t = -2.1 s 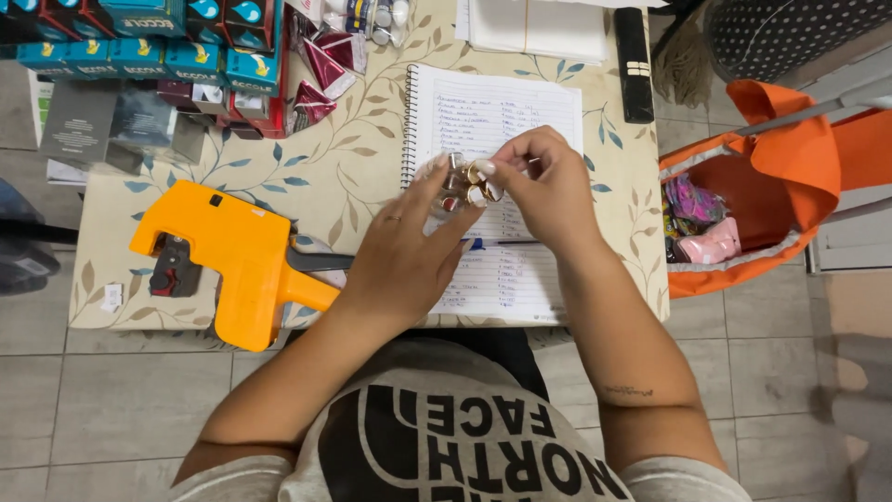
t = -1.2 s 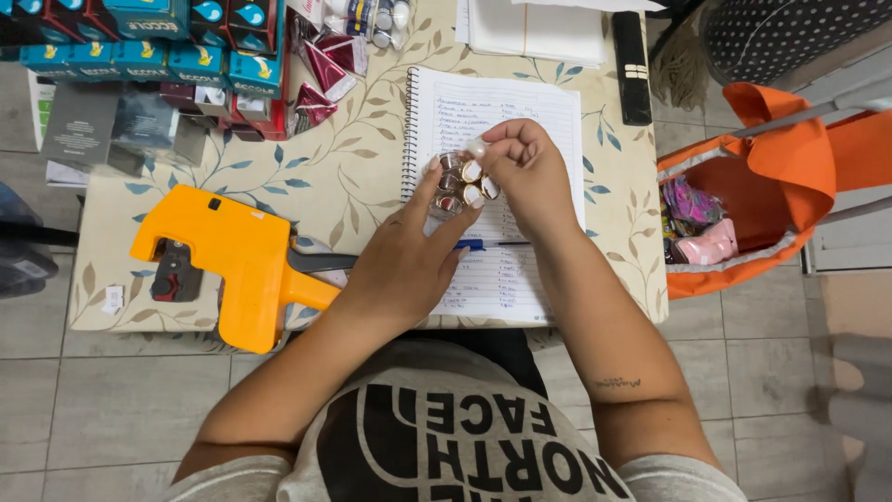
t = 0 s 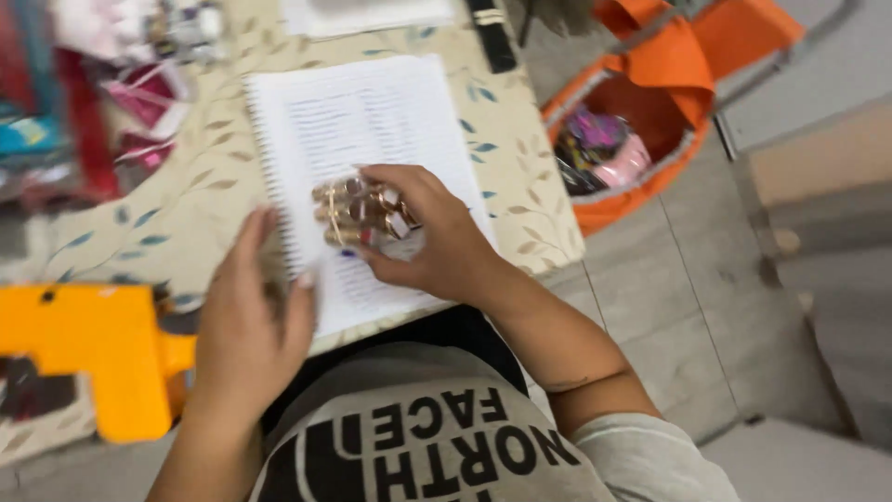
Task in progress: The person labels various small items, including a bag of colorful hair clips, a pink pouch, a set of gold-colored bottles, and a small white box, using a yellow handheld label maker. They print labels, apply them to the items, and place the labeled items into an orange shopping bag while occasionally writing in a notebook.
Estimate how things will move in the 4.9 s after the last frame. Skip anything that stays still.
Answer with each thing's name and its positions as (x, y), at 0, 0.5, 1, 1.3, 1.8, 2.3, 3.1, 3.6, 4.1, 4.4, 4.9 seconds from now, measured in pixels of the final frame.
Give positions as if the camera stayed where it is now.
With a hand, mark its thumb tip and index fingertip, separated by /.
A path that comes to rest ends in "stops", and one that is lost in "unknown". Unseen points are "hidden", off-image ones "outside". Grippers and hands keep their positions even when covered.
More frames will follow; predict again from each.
bundle of gold-colored bottles: (365, 213) (621, 157) (623, 134) (623, 141) stops
clear packet of small white-capped bottles: (160, 31) (160, 31) (160, 31) (160, 31) (160, 31) outside (323, 215) (322, 221) (307, 225) (313, 229) (313, 229)
left hand: (303, 282)/(259, 210) (312, 288)/(272, 216) (305, 251)/(293, 216) (337, 278)/(321, 212) (320, 295)/(305, 234) (311, 286)/(298, 228) (318, 278)/(318, 228) (325, 291)/(319, 239) (326, 281)/(310, 237) (334, 278)/(305, 236) (332, 281)/(303, 243)
right hand: (369, 251)/(371, 168) (609, 151)/(637, 147) (596, 147)/(645, 131) (567, 102)/(571, 100) (224, 61)/outside (202, 27)/outside (370, 234)/(368, 222) (361, 242)/(368, 251) (354, 253)/(332, 251) (360, 252)/(341, 246) (369, 249)/(353, 242)

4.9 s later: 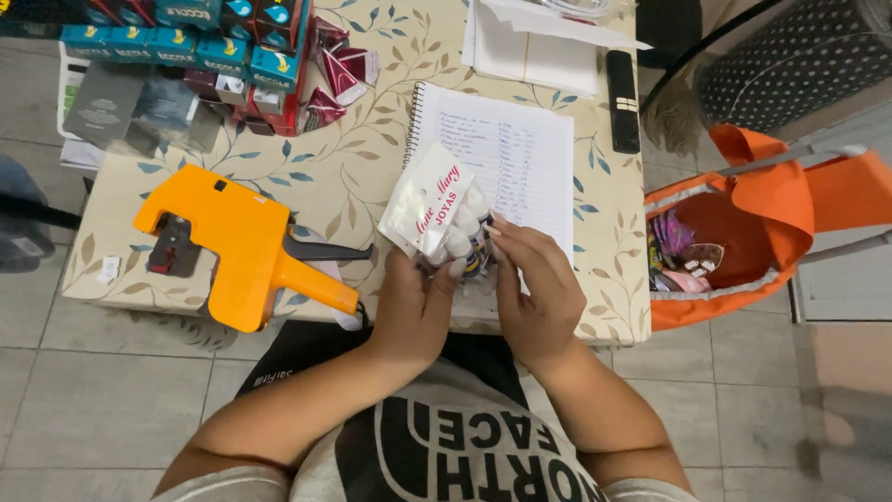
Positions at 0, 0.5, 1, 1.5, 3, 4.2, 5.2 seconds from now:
clear packet of small white-capped bottles: (443, 216) (447, 220) (440, 222) (441, 223) (450, 231) (424, 230) (422, 220)
left hand: (456, 260)/(438, 222) (459, 264)/(443, 223) (475, 267)/(440, 206) (456, 261)/(431, 206) (466, 265)/(442, 213) (376, 267)/(383, 263) (97, 266)/(52, 279)
right hand: (498, 245)/(492, 233) (493, 248)/(484, 235) (486, 254)/(485, 246) (489, 250)/(481, 246) (504, 244)/(501, 239) (497, 310)/(492, 281) (514, 263)/(509, 264)

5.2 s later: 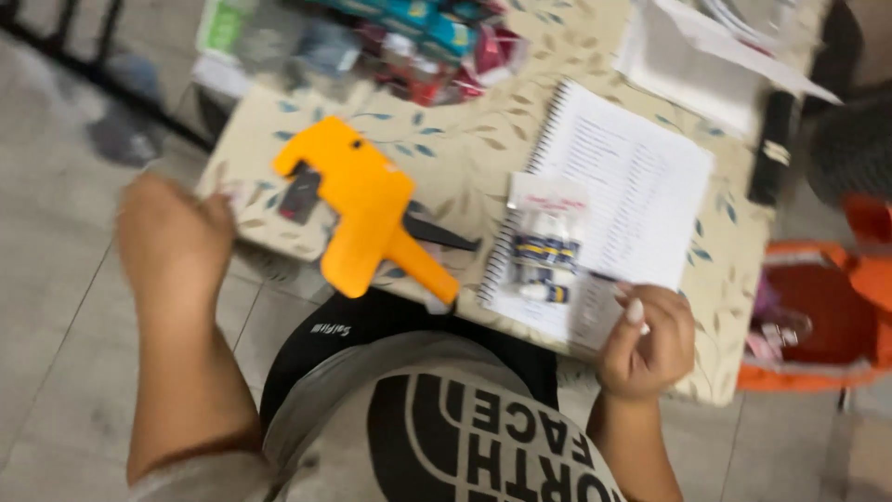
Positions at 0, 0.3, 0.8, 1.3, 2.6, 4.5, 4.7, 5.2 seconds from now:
yellow handheld label maker: (360, 202) (360, 202) (360, 202) (360, 202) (566, 390) (573, 360) stops
small white price sticker: (227, 192) (241, 156) (238, 190) hidden (227, 194) stops
left hand: (216, 193)/(176, 196) (210, 147)/(203, 157) (216, 188)/(223, 172) (253, 171)/(254, 171) (515, 279)/(543, 253) (549, 255)/(567, 230) (546, 255)/(564, 232) (543, 259)/(563, 236)
right hand: (639, 306)/(626, 302) (666, 295)/(650, 295) (657, 283)/(645, 290) (443, 285)/(455, 224) (670, 390)/(650, 351) (695, 337)/(700, 310) (671, 344)/(702, 329) (677, 362)/(662, 333)

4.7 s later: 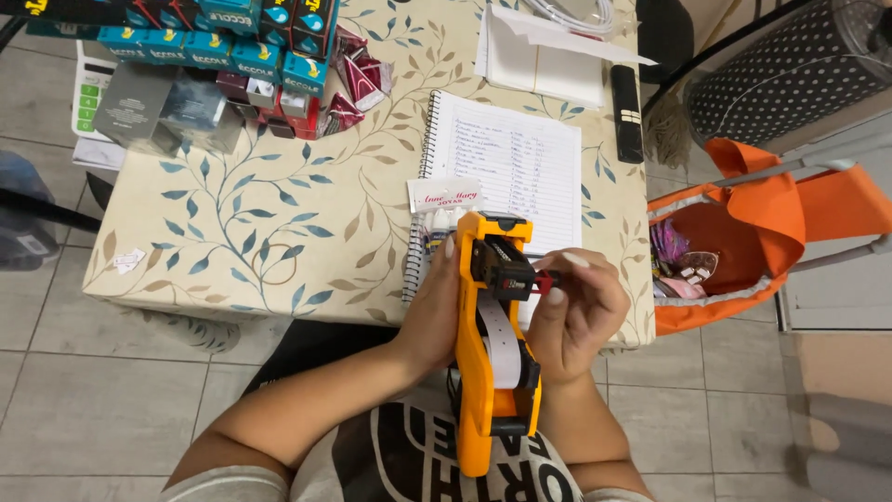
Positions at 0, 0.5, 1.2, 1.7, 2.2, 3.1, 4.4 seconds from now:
yellow handheld label maker: (493, 328) (494, 331) (494, 332) (493, 331) (446, 273) (440, 294) (274, 256)
left hand: (445, 241)/(464, 221) (444, 246)/(465, 225) (440, 248)/(463, 229) (437, 249)/(462, 230) (377, 222)/(414, 209) (345, 237)/(374, 217) (37, 327)/(89, 258)
right hand: (562, 287)/(582, 266) (565, 298)/(552, 279) (563, 302)/(552, 292) (555, 302)/(542, 290) (538, 376)/(484, 297) (440, 376)/(431, 354) (307, 314)/(340, 259)

